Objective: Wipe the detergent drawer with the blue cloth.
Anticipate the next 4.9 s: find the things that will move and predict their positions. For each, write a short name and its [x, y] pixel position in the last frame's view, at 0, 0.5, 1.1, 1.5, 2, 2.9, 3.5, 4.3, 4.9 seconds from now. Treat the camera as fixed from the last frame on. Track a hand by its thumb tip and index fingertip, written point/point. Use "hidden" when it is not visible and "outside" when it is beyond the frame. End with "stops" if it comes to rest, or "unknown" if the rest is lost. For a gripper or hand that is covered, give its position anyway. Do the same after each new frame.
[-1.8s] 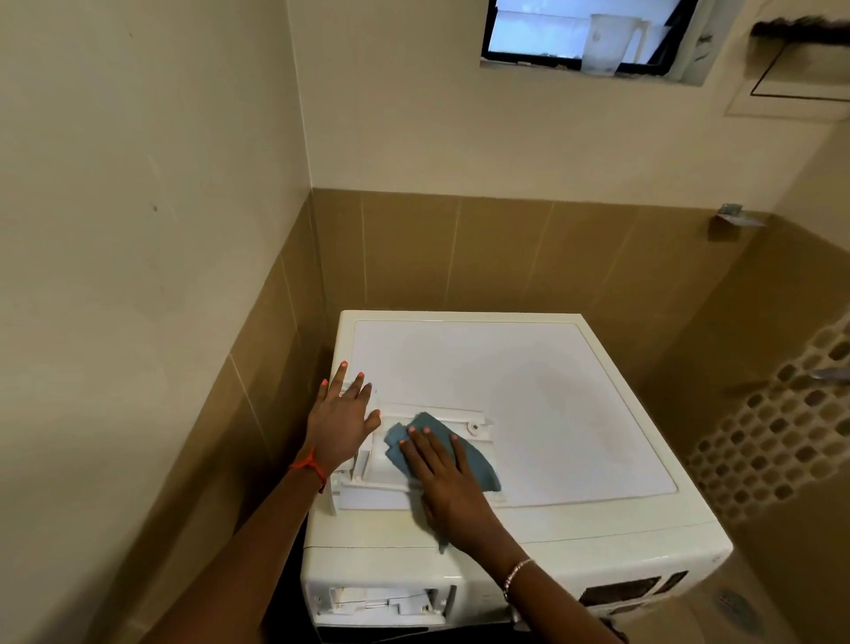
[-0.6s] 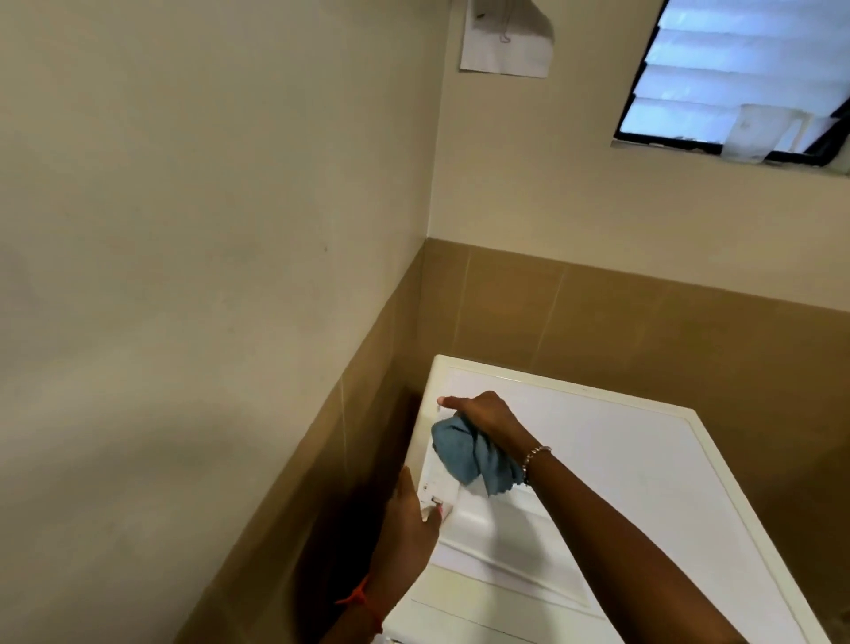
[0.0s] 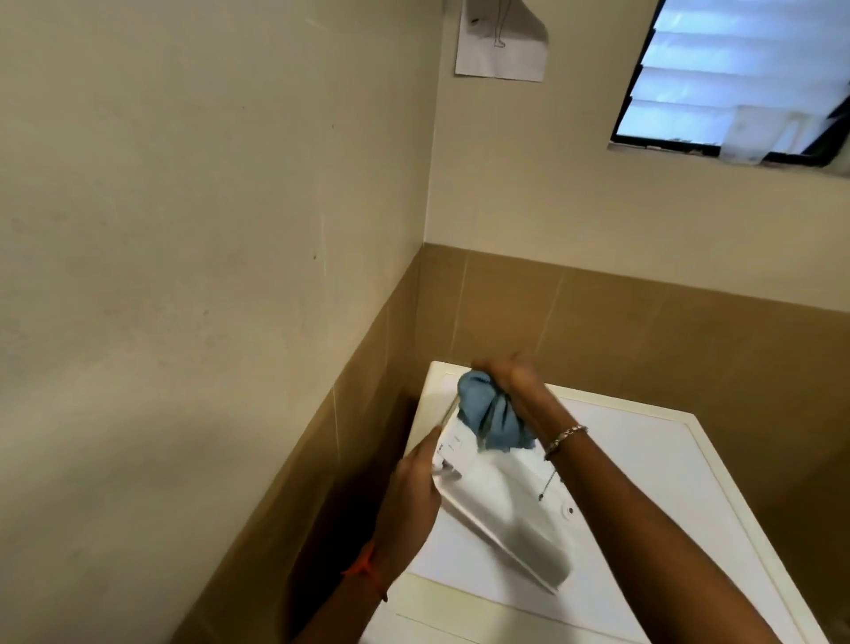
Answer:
white detergent drawer: [497, 495] [522, 407] [507, 491] [490, 511] [475, 511] [518, 551] stops
blue cloth: [493, 412] [625, 478] [598, 627] outside outside [623, 570] [570, 470] [551, 484] [575, 441]
left hand: [434, 469]/[438, 433] [459, 422]/[496, 411] [419, 526]/[477, 511] [406, 581]/[462, 554] [384, 588]/[447, 571] [570, 492]/[580, 515] [577, 393]/[573, 405] [577, 432]/[578, 391] [573, 383]/[572, 350]
right hand: [471, 364]/[486, 368] [586, 424]/[594, 430] [543, 574]/[557, 584] [522, 622]/[520, 570] [518, 626]/[512, 584] [602, 561]/[565, 475] [645, 463]/[607, 465] [579, 441]/[589, 439] [618, 423]/[639, 398]

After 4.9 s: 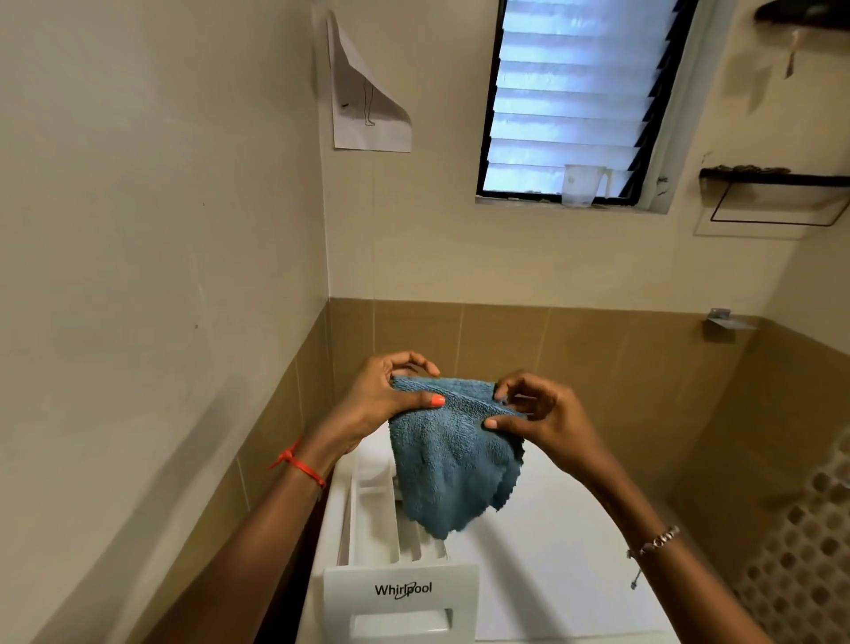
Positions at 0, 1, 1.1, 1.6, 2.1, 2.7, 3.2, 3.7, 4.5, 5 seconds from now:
blue cloth: [453, 451] [455, 491] [459, 495] [465, 460] [466, 440] [446, 437] [447, 443] [453, 433] [455, 436] [454, 441]
left hand: [445, 401]/[438, 373] [425, 463]/[475, 429] [425, 463]/[472, 428] [433, 430]/[445, 418] [434, 432]/[433, 365] [438, 407]/[440, 373] [427, 414]/[428, 378] [412, 426]/[421, 386] [413, 407]/[414, 387] [416, 395]/[437, 412]
right hand: [484, 428]/[497, 404] [472, 429]/[479, 432] [469, 427]/[478, 429] [488, 400]/[498, 403] [504, 370]/[493, 382] [479, 431]/[465, 437] [471, 424]/[460, 428] [486, 440]/[484, 399] [495, 412]/[490, 405] [491, 397]/[466, 416]

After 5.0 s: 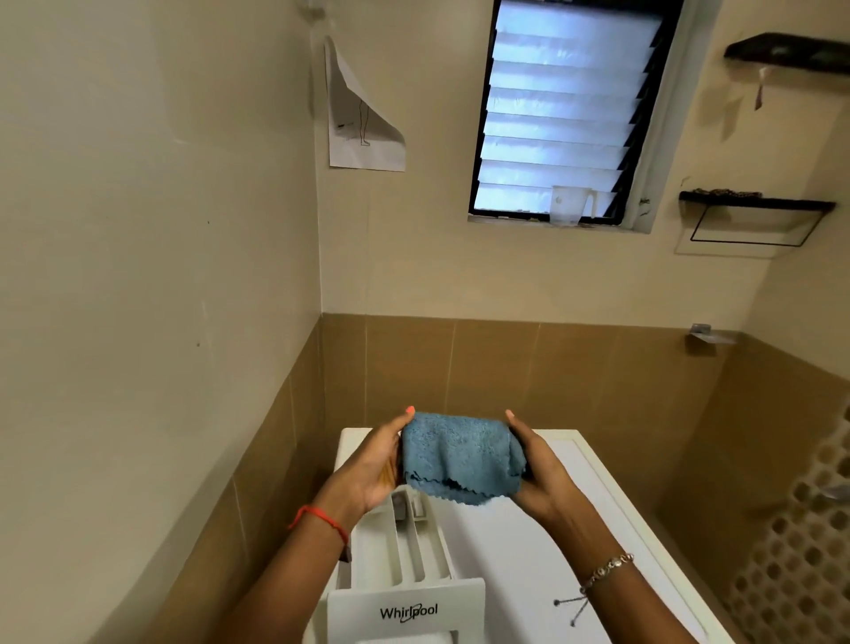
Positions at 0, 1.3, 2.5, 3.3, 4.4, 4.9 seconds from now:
blue cloth: [461, 457] outside hidden hidden hidden hidden
left hand: [422, 411]/[443, 428] outside unknown
right hand: [497, 412]/[472, 431] outside unknown

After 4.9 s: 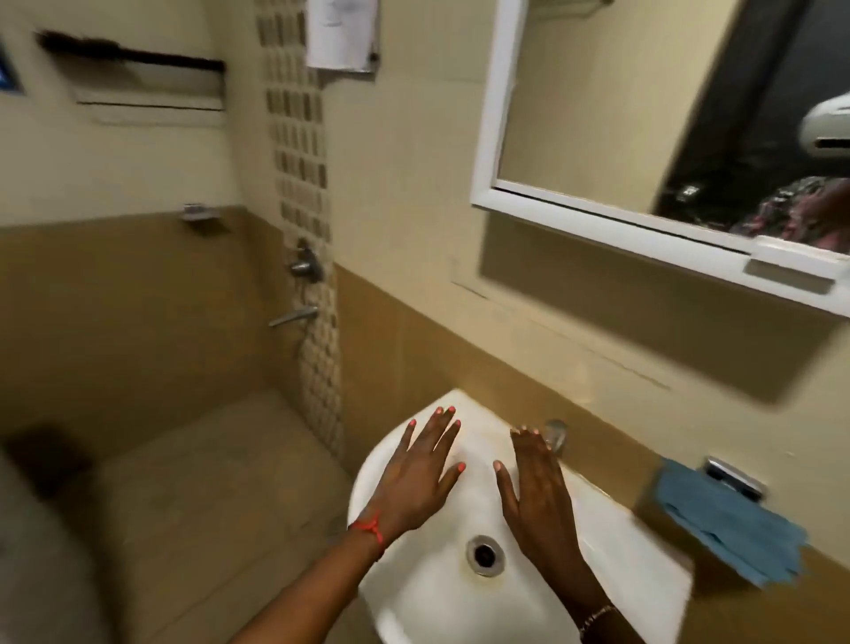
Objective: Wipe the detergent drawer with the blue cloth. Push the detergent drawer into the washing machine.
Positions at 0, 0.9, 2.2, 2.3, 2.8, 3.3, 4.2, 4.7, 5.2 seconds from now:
left hand: [465, 458]/[457, 416] outside outside outside unknown
right hand: [499, 454]/[508, 438] outside outside outside outside outside outside outside outside

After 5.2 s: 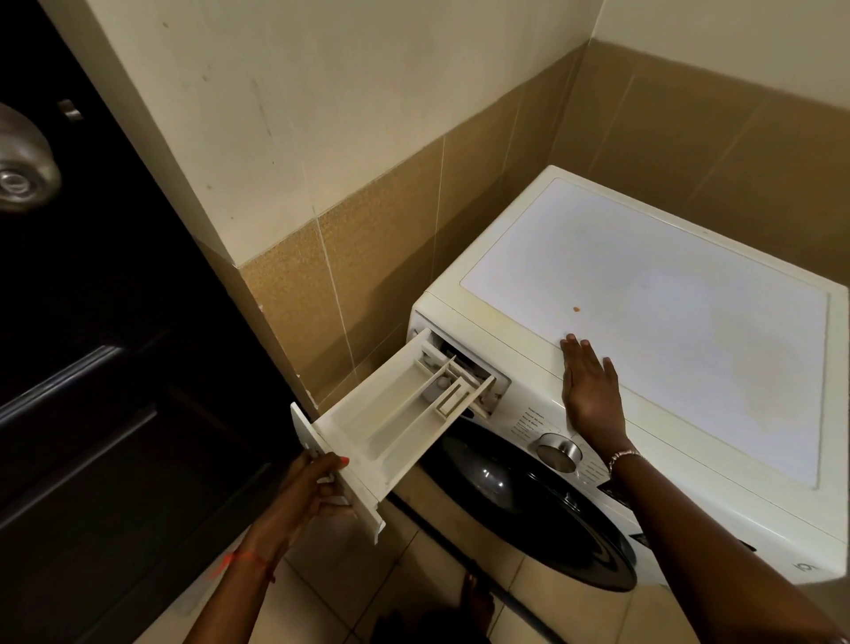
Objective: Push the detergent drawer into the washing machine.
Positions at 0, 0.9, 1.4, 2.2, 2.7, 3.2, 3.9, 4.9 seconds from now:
white detergent drawer: [388, 424] [400, 420] [402, 415] [422, 404] [446, 382] [459, 366] [454, 370] [430, 398]
left hand: [353, 461]/[342, 453] [372, 463]/[365, 446] [368, 455]/[366, 436] [407, 422]/[398, 410] [444, 377]/[435, 371] [461, 354]/[457, 349] [453, 359]/[447, 350] [411, 416]/[406, 401]
right hand: [572, 370]/[567, 341] [572, 368]/[568, 340] [571, 369]/[567, 340] [571, 367]/[566, 342] [572, 367]/[568, 341] [554, 364]/[564, 336] stops

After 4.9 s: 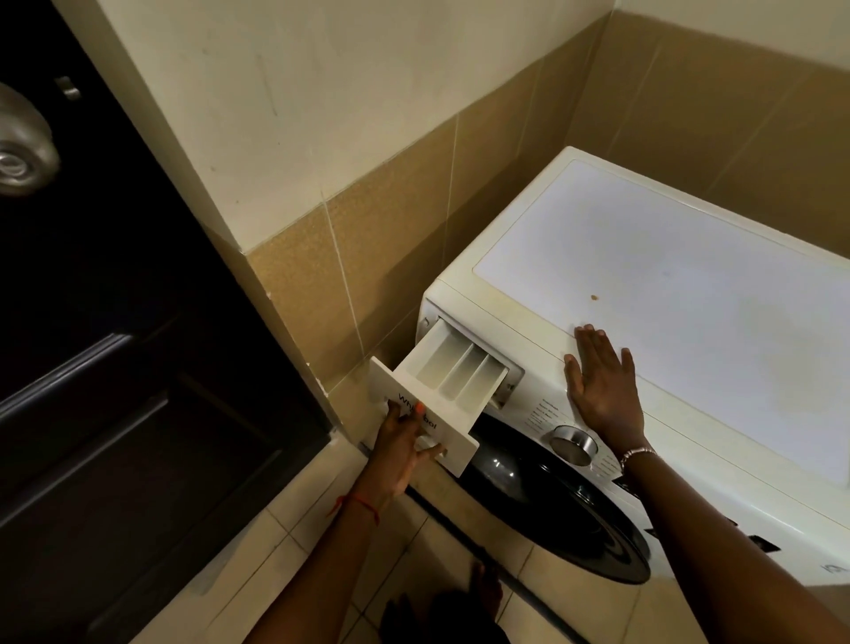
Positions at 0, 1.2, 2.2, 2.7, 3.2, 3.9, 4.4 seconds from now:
white detergent drawer: [440, 390] [470, 355] [457, 369] [436, 393] [435, 394] [468, 356] [470, 353]
left hand: [420, 409]/[416, 393] [470, 344]/[463, 336] [453, 366]/[447, 354] [416, 413]/[412, 398] [413, 419]/[406, 402] [466, 350]/[461, 340] [469, 343]/[465, 335]

